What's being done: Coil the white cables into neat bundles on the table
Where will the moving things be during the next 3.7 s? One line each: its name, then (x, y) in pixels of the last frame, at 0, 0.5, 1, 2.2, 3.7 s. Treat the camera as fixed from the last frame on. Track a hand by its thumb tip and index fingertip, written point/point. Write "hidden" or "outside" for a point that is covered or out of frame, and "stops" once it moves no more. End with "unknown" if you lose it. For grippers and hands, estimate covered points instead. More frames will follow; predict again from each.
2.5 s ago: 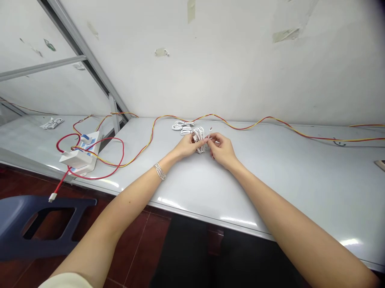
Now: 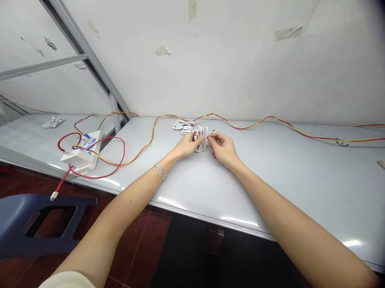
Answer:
left hand: (207, 138)/(204, 139) (205, 136)/(201, 131) (204, 136)/(204, 133) (200, 132)/(193, 126) (208, 137)/(203, 132)
right hand: (206, 137)/(207, 140) (223, 125)/(224, 134) (210, 130)/(216, 140) (206, 133)/(210, 134) (199, 146)/(201, 136)

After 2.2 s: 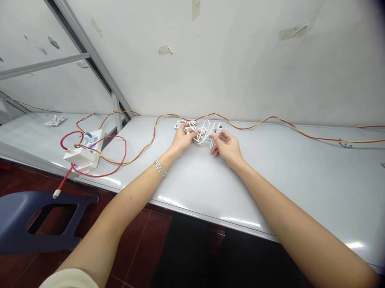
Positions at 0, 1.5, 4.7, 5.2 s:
left hand: (201, 132)/(194, 126) (209, 136)/(204, 132) unknown
right hand: (208, 133)/(211, 133) (200, 145)/(203, 136) (213, 138)/(211, 127) (211, 141)/(209, 128)

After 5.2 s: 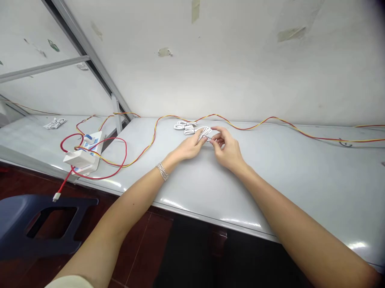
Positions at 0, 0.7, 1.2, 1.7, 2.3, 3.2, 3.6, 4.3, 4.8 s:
white cable: (206, 134) (208, 135) (208, 137) (208, 143) (209, 138) (210, 145) (210, 152) (205, 145) (207, 143)
black twist tie: (208, 139) (206, 138) (204, 140) (201, 145) (201, 137) (203, 143) stops
left hand: (207, 138)/(207, 129) (209, 128)/(212, 135) (207, 128)/(206, 141) (211, 132)/(203, 145) (211, 131)/(207, 135) (211, 139)/(206, 143) (212, 148)/(206, 149) (209, 148)/(204, 143) (211, 138)/(206, 139)
right hand: (212, 142)/(210, 129) (213, 141)/(212, 131) (210, 141)/(216, 133) (214, 139)/(214, 137) (200, 146)/(202, 148) (213, 151)/(207, 146) (204, 148)/(207, 145) (201, 148)/(204, 141) (205, 142)/(209, 139)

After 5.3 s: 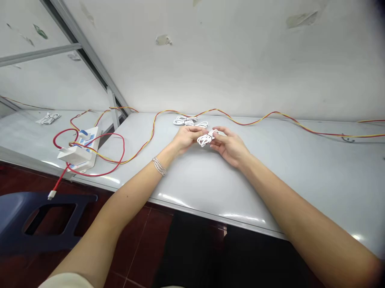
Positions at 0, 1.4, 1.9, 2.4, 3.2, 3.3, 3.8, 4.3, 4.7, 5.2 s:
white cable: (199, 124) (199, 124) (199, 124) (202, 128) (215, 134) (215, 134) (213, 134) (207, 132) (212, 134) (210, 138)
left hand: (210, 132)/(207, 133) (209, 130)/(207, 132) (193, 136)/(193, 125) (197, 130)/(199, 128) (210, 135)/(208, 133) (210, 135)/(208, 133) (207, 132)/(206, 135) (204, 130)/(201, 135) (208, 131)/(203, 136) (209, 134)/(205, 138)
right hand: (211, 133)/(213, 130) (209, 127)/(213, 142) (210, 137)/(209, 138) (208, 138)/(208, 137) (210, 126)/(214, 136) (211, 126)/(214, 137) (209, 129)/(210, 134) (213, 135)/(208, 132) (208, 139)/(216, 133) (212, 139)/(214, 131)

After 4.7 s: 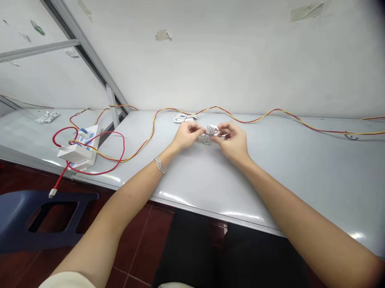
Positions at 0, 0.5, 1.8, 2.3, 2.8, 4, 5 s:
left hand: (209, 129)/(203, 135) (209, 132)/(205, 137) (212, 142)/(216, 140) (210, 138)/(206, 141) (210, 134)/(208, 140) (210, 132)/(209, 137) (212, 129)/(208, 139)
right hand: (209, 137)/(217, 131) (213, 137)/(215, 129) (209, 130)/(212, 133) (207, 139)/(209, 135) (210, 139)/(212, 129) (213, 135)/(210, 136) (212, 139)/(208, 139)

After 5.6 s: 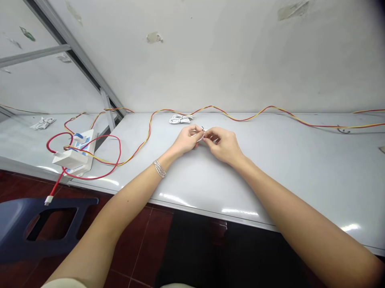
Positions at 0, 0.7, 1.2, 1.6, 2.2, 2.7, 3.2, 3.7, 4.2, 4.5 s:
white cable: (201, 135) (203, 138) (204, 128) (206, 127) (202, 134) (200, 136) (200, 135) (201, 136) (202, 135) (205, 128)
left hand: (207, 133)/(202, 136) (208, 136)/(204, 136) (205, 134)/(206, 131) (204, 133)/(208, 130) (206, 138)/(208, 134) (207, 134)/(207, 132) (207, 134)/(208, 131) (205, 133)/(207, 130) (205, 130)/(200, 137) (203, 124)/(204, 136)
right hand: (205, 139)/(204, 140) (203, 135)/(209, 135) (204, 135)/(207, 132) (203, 133)/(206, 135) (209, 137)/(207, 139) (206, 137)/(207, 139) (203, 137)/(205, 136) (208, 133)/(208, 134) (208, 133)/(207, 134) (210, 131)/(211, 132)

